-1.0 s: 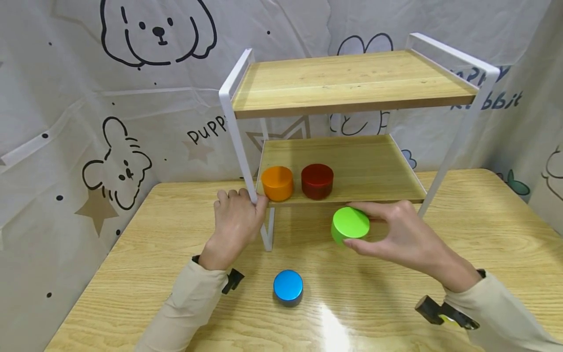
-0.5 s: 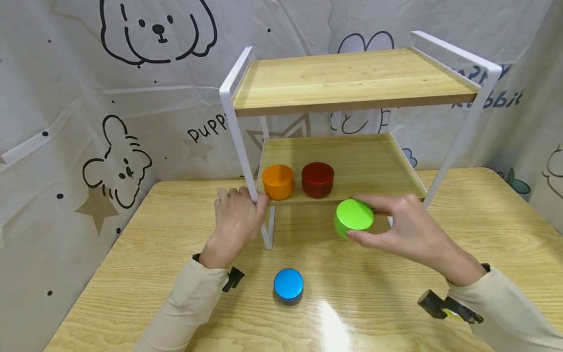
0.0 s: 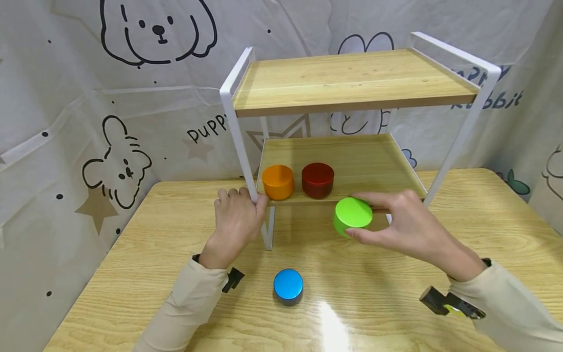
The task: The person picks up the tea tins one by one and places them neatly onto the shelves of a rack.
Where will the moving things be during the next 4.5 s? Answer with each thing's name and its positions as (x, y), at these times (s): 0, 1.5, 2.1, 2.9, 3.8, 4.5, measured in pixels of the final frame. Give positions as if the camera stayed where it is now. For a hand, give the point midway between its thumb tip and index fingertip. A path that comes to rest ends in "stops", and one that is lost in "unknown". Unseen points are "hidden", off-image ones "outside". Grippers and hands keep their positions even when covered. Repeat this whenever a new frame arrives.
green round tea tin: (353, 217) (365, 183) (362, 178) stops
right hand: (347, 215) (357, 183) (355, 175) (361, 173) (378, 187) (345, 220)

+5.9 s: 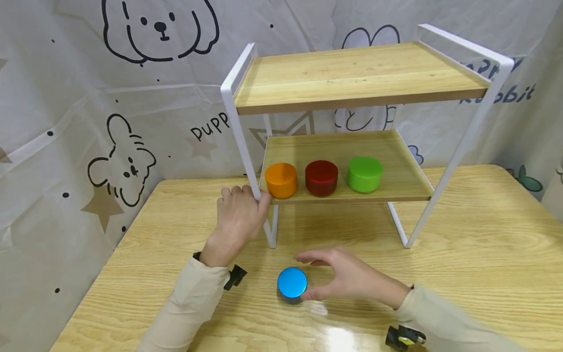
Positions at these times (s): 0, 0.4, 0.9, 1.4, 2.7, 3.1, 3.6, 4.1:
blue round tea tin: (292, 285) (292, 285) (292, 284) (291, 286) (301, 265) (320, 243) (345, 223) (391, 199)
right hand: (298, 273) (292, 282) (287, 282) (286, 285) (294, 263) (312, 243) (338, 223) (380, 197)

